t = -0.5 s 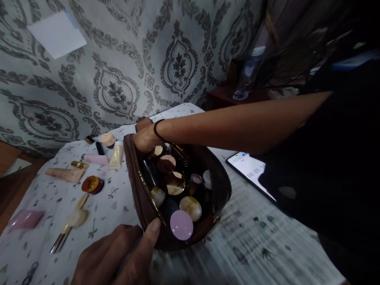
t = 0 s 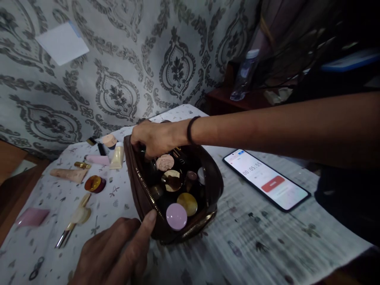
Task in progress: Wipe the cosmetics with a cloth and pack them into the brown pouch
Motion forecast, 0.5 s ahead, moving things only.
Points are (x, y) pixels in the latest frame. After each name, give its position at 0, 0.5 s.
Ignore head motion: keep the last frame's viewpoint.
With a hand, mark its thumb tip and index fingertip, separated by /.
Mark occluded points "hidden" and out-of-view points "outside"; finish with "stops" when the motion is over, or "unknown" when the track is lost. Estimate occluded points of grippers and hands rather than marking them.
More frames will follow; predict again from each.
right hand: (147, 157)/(140, 156) (151, 164)/(143, 160)

